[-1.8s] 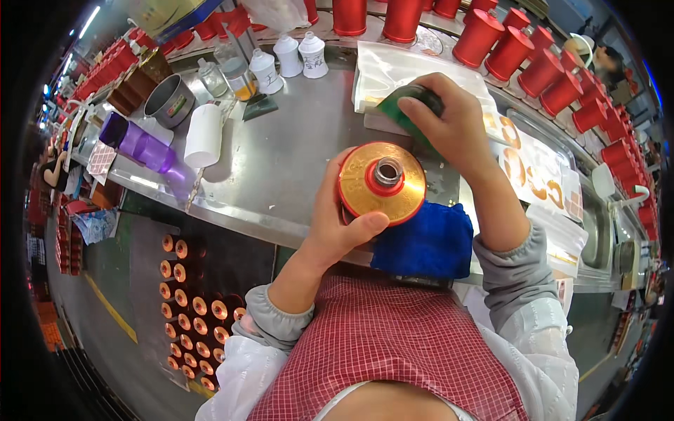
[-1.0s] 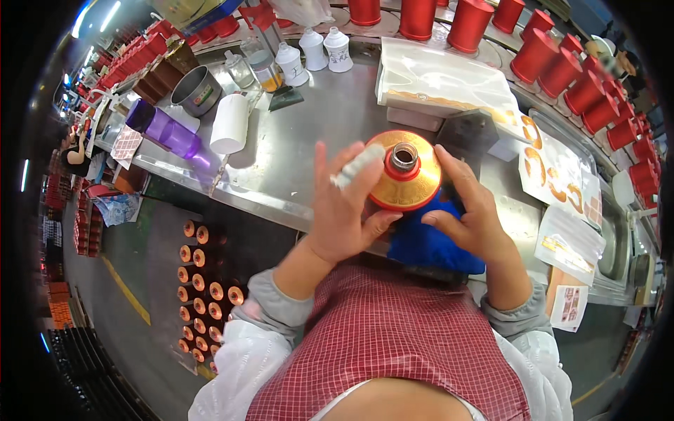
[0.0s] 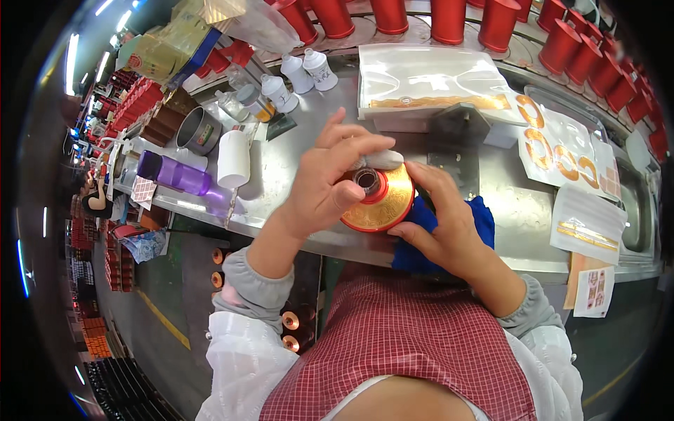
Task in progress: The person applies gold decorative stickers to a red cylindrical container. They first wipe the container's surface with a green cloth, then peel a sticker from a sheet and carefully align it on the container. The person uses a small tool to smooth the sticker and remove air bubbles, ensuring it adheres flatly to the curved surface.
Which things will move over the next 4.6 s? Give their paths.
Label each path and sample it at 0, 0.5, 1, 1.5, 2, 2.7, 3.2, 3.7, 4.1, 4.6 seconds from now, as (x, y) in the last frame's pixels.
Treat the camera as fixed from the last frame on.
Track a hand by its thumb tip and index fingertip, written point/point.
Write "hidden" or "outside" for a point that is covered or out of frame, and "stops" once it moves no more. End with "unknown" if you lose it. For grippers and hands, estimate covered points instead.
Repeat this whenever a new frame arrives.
red cylindrical bottle with gold top: (376, 196) (370, 197) (375, 193) (379, 192) (379, 192) (409, 177) (385, 191) (388, 184) (392, 178) (383, 188)
green scraper card: hidden (395, 165) (378, 114) (341, 142) (444, 217) (460, 193) (470, 178) (418, 208) (452, 203) (383, 116)
left hand: (361, 195)/(380, 139) (382, 236)/(343, 153) (379, 231)/(357, 153) (378, 231)/(372, 156) (383, 235)/(362, 147) (398, 227)/(390, 209) (413, 227)/(353, 159) (413, 219)/(349, 148) (414, 222)/(354, 151) (404, 232)/(339, 156)
right hand: (395, 231)/(408, 166) (403, 148)/(398, 127) (376, 134)/(360, 114) (345, 144)/(324, 130) (440, 214)/(431, 191) (428, 212)/(439, 152) (461, 190)/(462, 157) (427, 236)/(418, 227) (448, 215)/(453, 195) (374, 127)/(372, 111)

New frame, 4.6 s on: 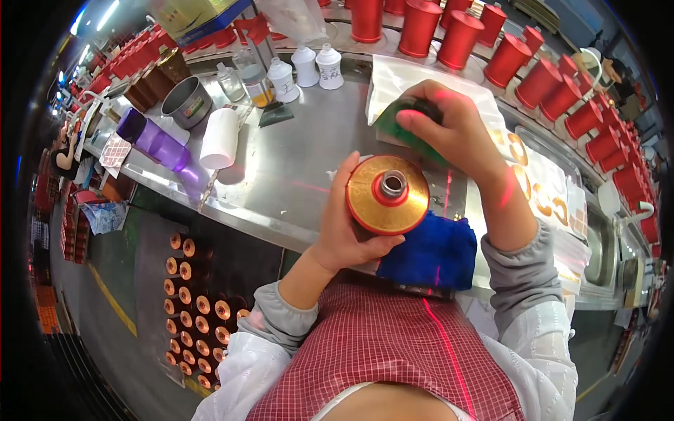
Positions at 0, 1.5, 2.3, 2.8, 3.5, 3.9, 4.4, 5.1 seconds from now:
red cylindrical bottle with gold top: (388, 195) (451, 209) (452, 210) (439, 204) (425, 197) (427, 200) (432, 205) (406, 185)
left hand: (399, 241)/(350, 155) (465, 176)/(445, 157) (454, 195)/(427, 162) (434, 170)/(440, 171) (423, 164)/(427, 167) (424, 167)/(427, 170) (426, 170)/(430, 175) (404, 150)/(407, 150)
right hand: (396, 135)/(393, 119) (474, 211)/(473, 183) (462, 258)/(469, 219) (523, 265)/(528, 245) (557, 285)/(556, 272) (557, 279)/(558, 266) (560, 255)/(558, 242) (555, 339)/(561, 325)

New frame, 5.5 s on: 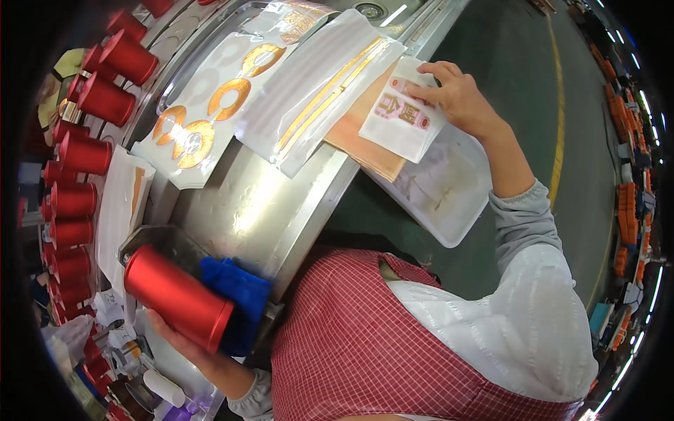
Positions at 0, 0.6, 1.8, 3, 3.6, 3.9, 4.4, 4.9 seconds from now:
gold Chinese character sticker: (413, 92) (422, 89) (440, 86) hidden (118, 321) (162, 309) (153, 308) (146, 310)
left hand: (147, 311)/(156, 283) (147, 312)/(157, 284) (147, 309)/(156, 278) (164, 307)/(164, 274) (146, 309)/(153, 266) (160, 294)/(151, 270) stops
right hand: (438, 95)/(419, 92) (436, 85)/(420, 81) (425, 69)/(432, 70) (226, 42)/(228, 35) (130, 263)/(130, 252) (151, 272)/(152, 260) (155, 264)/(150, 241) (159, 270)/(146, 240)

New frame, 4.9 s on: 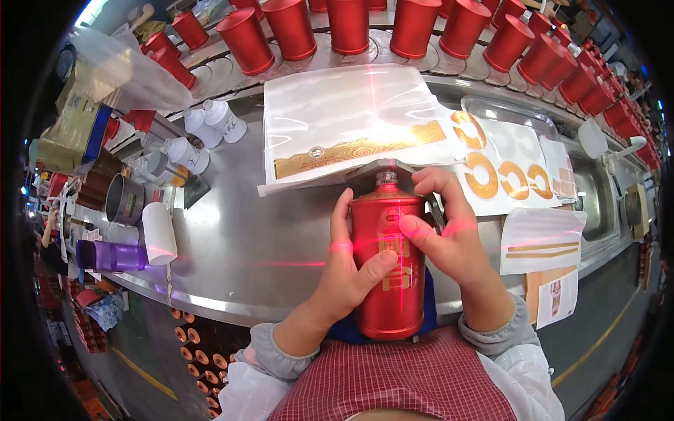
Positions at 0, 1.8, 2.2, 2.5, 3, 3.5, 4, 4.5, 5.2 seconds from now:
red cylindrical bottle with gold top: (389, 263) (395, 299) (391, 283) (389, 265) stops
green scraper card: (434, 213) (444, 260) (432, 240) (432, 240) (431, 239) (430, 239) (431, 239) (418, 264) (395, 303)
gold Chinese character sticker: (396, 256) (402, 290) (395, 267) (394, 245) (394, 241) (392, 240) (391, 238) (395, 260) (392, 239)
left hand: (393, 253)/(351, 192) (393, 303)/(343, 207) (366, 255)/(347, 203) (361, 230)/(349, 189) (394, 270)/(345, 194) unknown
right hand: (402, 224)/(420, 191) (412, 282)/(425, 215) (411, 254)/(416, 197) (414, 227)/(416, 177) (404, 265)/(427, 190) (405, 262)/(426, 189) (404, 266)/(424, 185) unknown

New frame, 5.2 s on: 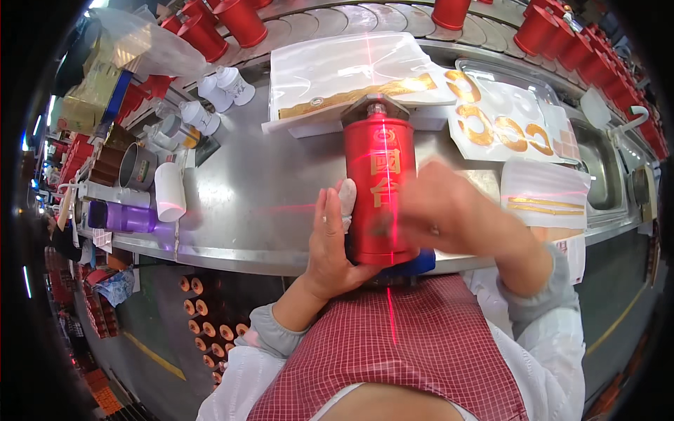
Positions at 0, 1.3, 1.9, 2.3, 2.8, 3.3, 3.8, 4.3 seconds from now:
red cylindrical bottle with gold top: (381, 187) (384, 184) (380, 184) (389, 192) (365, 194) (376, 186) (382, 188) (382, 188)
gold Chinese character sticker: (385, 168) (388, 169) (391, 176) (379, 184) (364, 192) (372, 167) (388, 168) (388, 168)
wide wavy gold band sticker: (358, 96) (368, 96) (376, 99) (540, 72) (588, 162) (608, 133) (411, 46) (438, 214)
left hand: (387, 254)/(327, 188) (388, 256)/(404, 210) (381, 258)/(403, 212) (372, 183)/(374, 146) (339, 204)/(343, 160) (390, 258)/(397, 219) (349, 168)/(349, 75) (355, 224)/(351, 227)
right hand: (397, 206)/(399, 191) (438, 84)/(454, 75) (436, 60)/(442, 55) (596, 92)/(595, 99) (583, 185)/(586, 187) (622, 123)/(625, 124) (582, 122)/(584, 120) (526, 211)/(526, 219)

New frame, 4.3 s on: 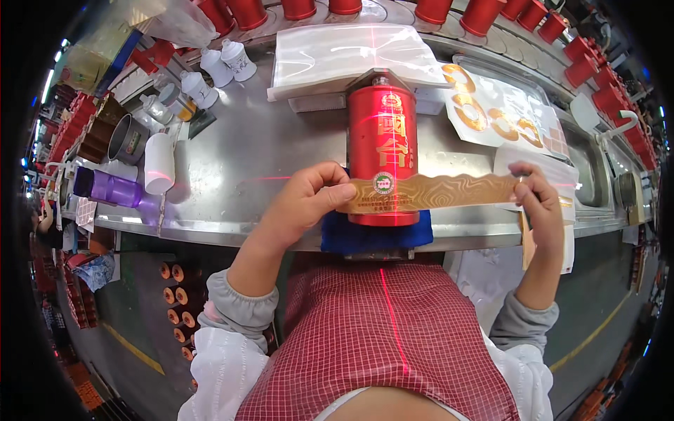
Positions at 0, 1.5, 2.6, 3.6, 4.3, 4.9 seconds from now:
gold Chinese character sticker: (392, 132) (392, 132) (368, 130) hidden hidden hidden
wide wavy gold band sticker: (432, 192) (418, 198) (418, 195) (418, 194) (394, 194) (395, 194)
left hand: (353, 189)/(347, 194) (354, 188)/(339, 186) (383, 227)/(362, 177) (385, 222)/(398, 178) (382, 224)/(369, 178) (390, 221)/(399, 183)
right hand: (518, 189)/(518, 197) (480, 197)/(481, 195) (481, 195)/(484, 202) (453, 193)/(452, 199) (417, 195)/(412, 194) (412, 195)/(410, 195)

